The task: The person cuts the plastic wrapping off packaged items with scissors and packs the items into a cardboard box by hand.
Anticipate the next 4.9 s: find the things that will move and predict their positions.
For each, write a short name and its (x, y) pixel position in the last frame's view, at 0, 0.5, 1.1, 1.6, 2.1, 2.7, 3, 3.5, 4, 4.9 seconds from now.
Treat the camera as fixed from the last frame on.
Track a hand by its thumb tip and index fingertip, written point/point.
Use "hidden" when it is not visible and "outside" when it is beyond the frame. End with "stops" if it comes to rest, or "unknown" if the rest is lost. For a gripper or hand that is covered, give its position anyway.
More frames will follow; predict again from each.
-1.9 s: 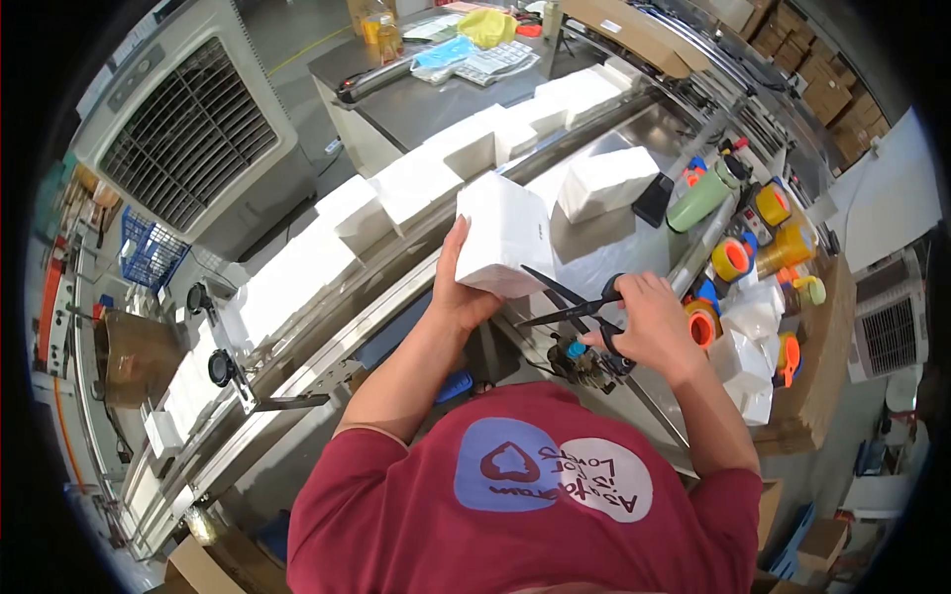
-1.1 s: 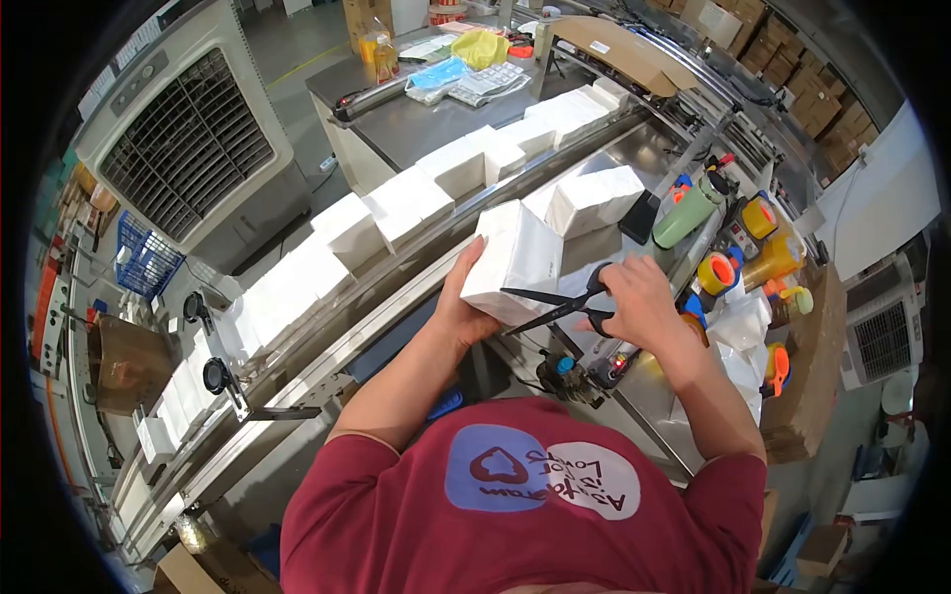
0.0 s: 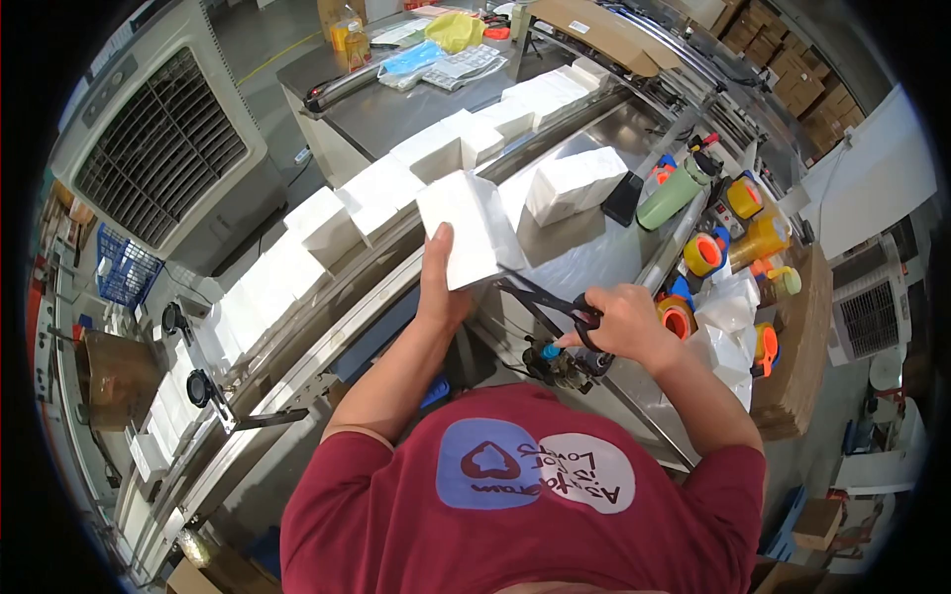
black scissors: (556, 304) (547, 299) (554, 285) (546, 288) (532, 280) (521, 279) (515, 278) (510, 276) (510, 280) (498, 275)
white plastic-wrapped tissue pack: (468, 229) (454, 222) (445, 220) (445, 221) (436, 224) (433, 226) stops
left hand: (440, 226)/(463, 208) (425, 228)/(439, 203) (422, 225)/(425, 198) (421, 222)/(428, 198) (424, 227)/(413, 200) (420, 238)/(407, 206) (417, 237)/(406, 206) (412, 238)/(409, 209) (417, 244)/(408, 213) (413, 248)/(404, 216)
right hand: (563, 343)/(597, 312) (545, 340)/(582, 301) (551, 327)/(589, 294) (549, 326)/(588, 293) (530, 326)/(575, 298) (511, 323)/(561, 307) (505, 322)/(556, 306) (504, 322)/(555, 308) (506, 327)/(553, 303) (492, 327)/(542, 305)

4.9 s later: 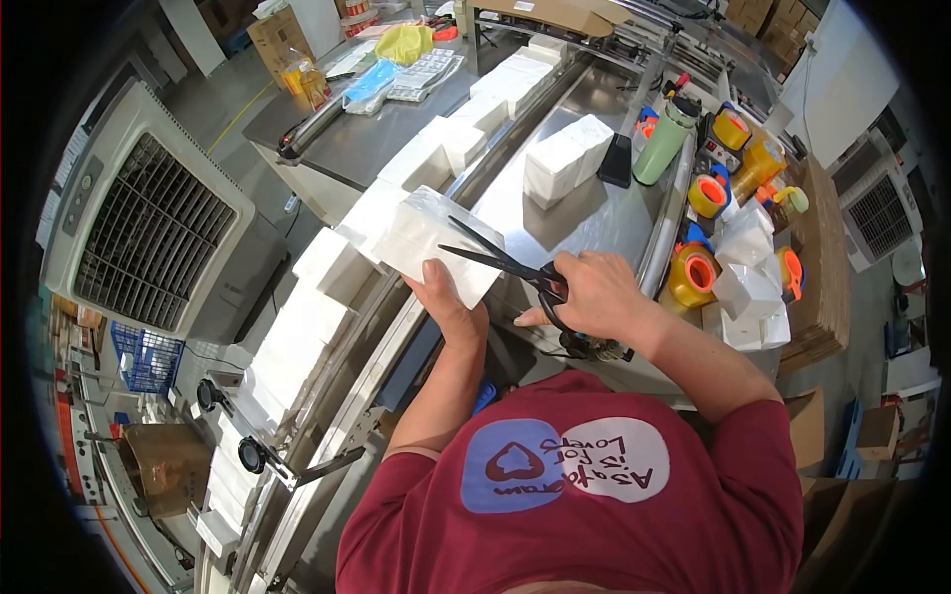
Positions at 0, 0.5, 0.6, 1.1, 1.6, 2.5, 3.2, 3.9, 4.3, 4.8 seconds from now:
black scissors: (519, 269) (517, 267) (519, 266) (590, 237) (578, 244) (591, 252) (591, 252) hidden hidden hidden
white plastic-wrapped tissue pack: (440, 245) (438, 243) (440, 243) (456, 246) (452, 280) (514, 430) outside outside outside outside
left hand: (429, 264)/(411, 235) (430, 263)/(408, 230) (429, 262)/(410, 231) (417, 256)/(437, 230) (432, 292)/(435, 264) (512, 431)/(444, 430) outside outside outside outside
right hand: (527, 321)/(570, 287) (526, 317)/(572, 291) (527, 313)/(574, 290) (595, 280)/(614, 254) (594, 255)/(603, 235) (579, 444)/(559, 407) outside outside outside outside

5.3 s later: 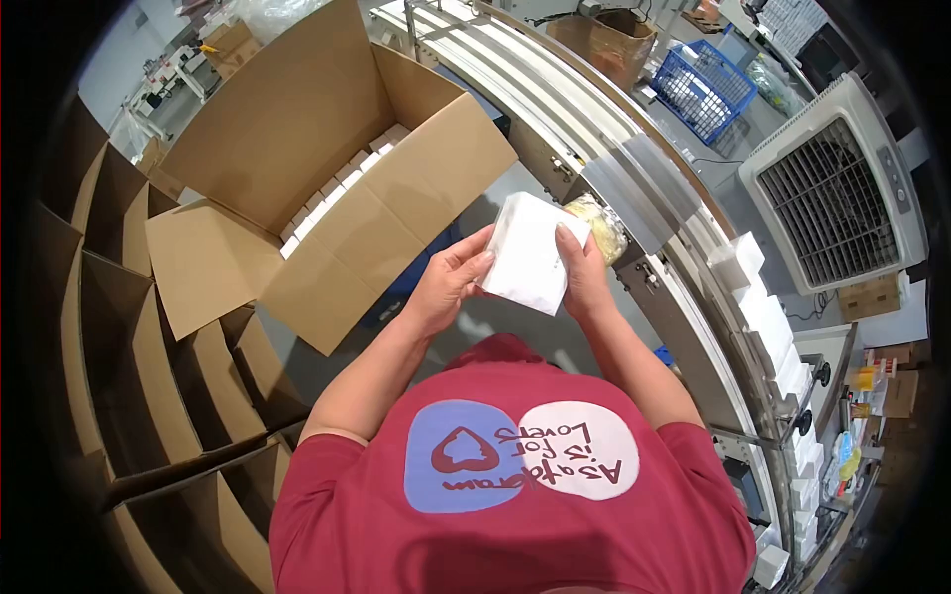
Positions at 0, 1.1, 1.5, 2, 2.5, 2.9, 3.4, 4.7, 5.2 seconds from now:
white plastic-wrapped tissue pack: (533, 252) (521, 145) (523, 110) (531, 96) (516, 107) (502, 101) (480, 106) (495, 62) (561, 116)
left hand: (490, 251)/(496, 230) (488, 158)/(460, 134) (528, 120)/(482, 98) (535, 119)/(503, 86) (518, 113)/(508, 90) (490, 95)/(490, 89) (473, 97)/(477, 95) (479, 100)/(466, 47) (533, 152)/(533, 97)
right hand: (562, 227)/(557, 214) (548, 122)/(540, 125) (559, 101)/(575, 78) (546, 104)/(540, 86) (533, 97)/(527, 83) (533, 69)/(536, 69) (486, 81)/(488, 79) (493, 79)/(484, 98) (552, 152)/(542, 164)

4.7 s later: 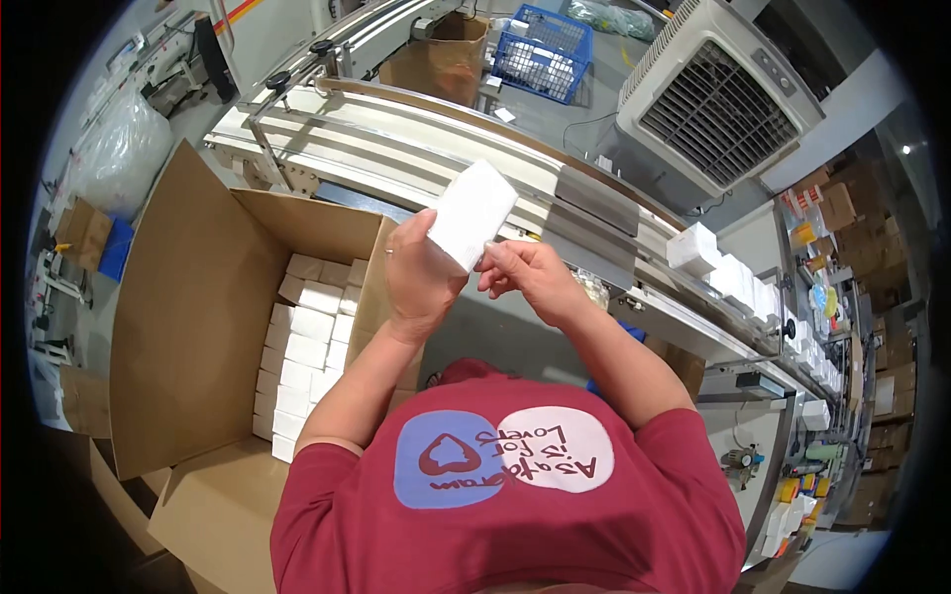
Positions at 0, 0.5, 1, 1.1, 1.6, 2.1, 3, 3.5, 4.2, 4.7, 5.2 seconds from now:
black scissors: hidden hidden hidden hidden hidden (797, 438) (797, 438) (797, 438) (794, 438) (808, 421) (808, 418)
white plastic-wrapped tissue pack: (470, 217) (582, 268) (679, 344) (687, 351) (705, 361) (737, 419) (786, 440) (796, 412) (799, 402) stops
left hand: (462, 265)/(430, 213) (556, 307)/(564, 273) (643, 371)/(674, 354) (652, 376)/(685, 359) (669, 381)/(705, 361) (713, 436)/(740, 400) (790, 435)/(783, 450) (798, 409)/(796, 415) (800, 402)/(802, 392) (803, 402)/(802, 385) (806, 411)/(802, 390)
right hand: (491, 251)/(479, 271) (592, 314)/(580, 323) (684, 372)/(672, 383) (689, 378)/(677, 388) (709, 398)/(698, 398) (735, 459)/(758, 428) (799, 454)/(808, 435) (798, 456)/(801, 454) (792, 452)/(796, 451) (805, 443)/(805, 424) (807, 441)/(804, 421)

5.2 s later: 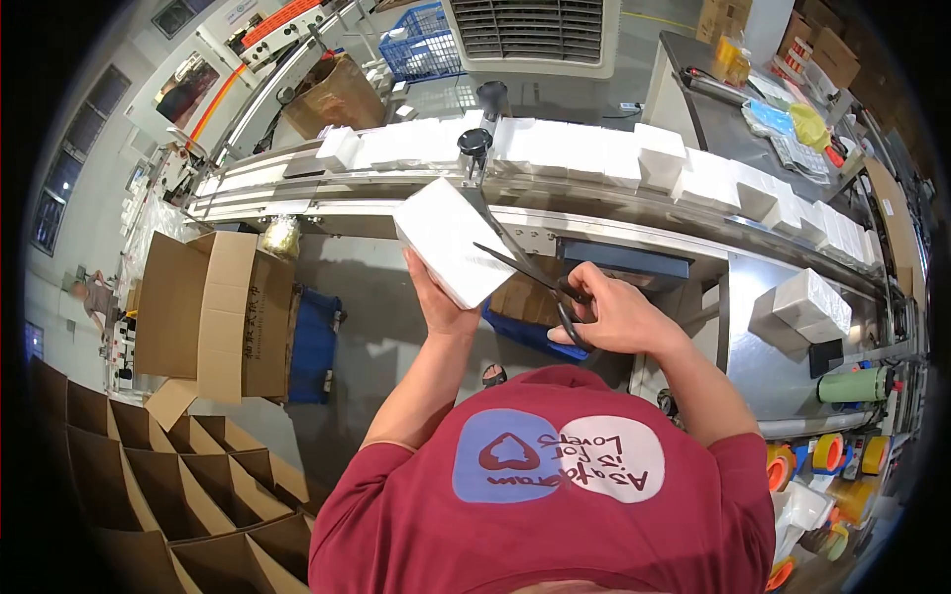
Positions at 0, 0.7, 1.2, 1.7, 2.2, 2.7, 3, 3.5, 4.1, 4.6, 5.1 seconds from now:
white plastic-wrapped tissue pack: (453, 242) (467, 249) (461, 253) (455, 255) (455, 252) (450, 252) (448, 255) (463, 260) (471, 258) (467, 264) (466, 268)
left hand: (402, 250)/(432, 218) (415, 257)/(438, 223) (410, 263)/(436, 225) (406, 263)/(429, 228) (411, 260)/(434, 225) (409, 262)/(429, 228) (407, 264)/(432, 228) (422, 262)/(444, 230) (430, 263)/(451, 231) (425, 270)/(450, 238) (431, 271)/(443, 240)
right hand: (555, 338)/(578, 294) (556, 345)/(584, 300) (553, 347)/(585, 306) (551, 345)/(583, 308) (555, 344)/(589, 310) (557, 342)/(591, 308) (563, 323)/(591, 306) (559, 351)/(589, 306) (564, 349)/(595, 300) (563, 355)/(595, 310) (563, 354)/(595, 318)

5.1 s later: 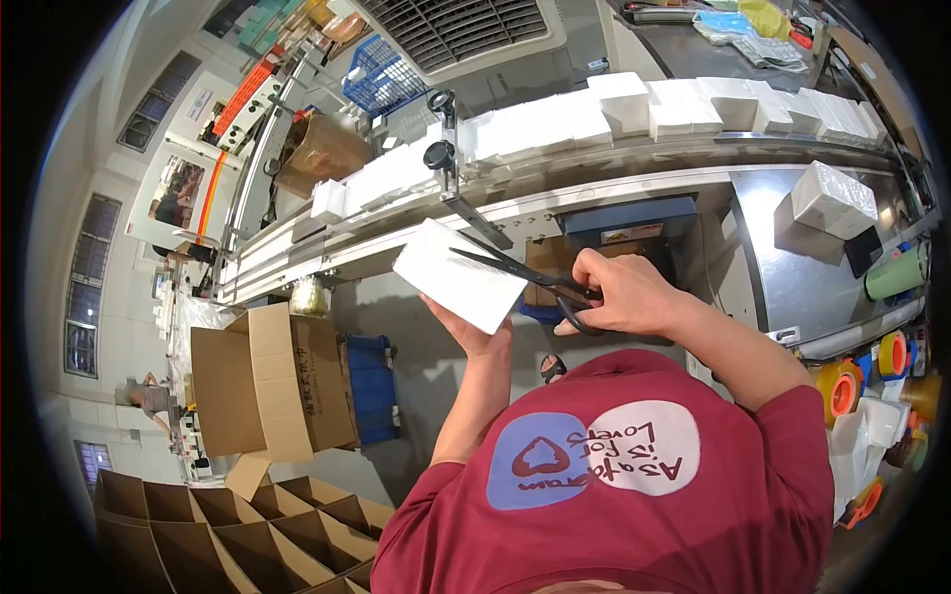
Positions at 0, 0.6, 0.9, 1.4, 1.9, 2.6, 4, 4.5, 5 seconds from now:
black scissors: (532, 276) (691, 234) (786, 263) (793, 276) (793, 276) (793, 276) hidden hidden hidden
white plastic-wrapped tissue pack: (459, 276) (459, 268) (481, 272) (547, 312) (521, 346) (328, 355) (246, 404) stops
white plastic-wrapped tissue pack: (620, 104) (620, 104) (620, 104) (620, 104) (620, 112) (351, 248) (242, 378) (243, 379) (254, 383)
left hand: (426, 289)/(431, 257) (425, 285)/(451, 248) (454, 281)/(493, 251) (501, 300)/(545, 286) (473, 346)/(510, 322) (315, 361)/(335, 326) (243, 401)/(246, 386) (247, 400)/(252, 392) (241, 409)/(251, 400)
right hand: (565, 333)/(592, 286) (703, 267)/(716, 255) (796, 290)/(809, 290) (796, 279)/(808, 262) (600, 104)/(568, 62) (340, 255)/(357, 204) (234, 380)/(225, 362) (230, 384)/(230, 369) (242, 388)/(240, 367)

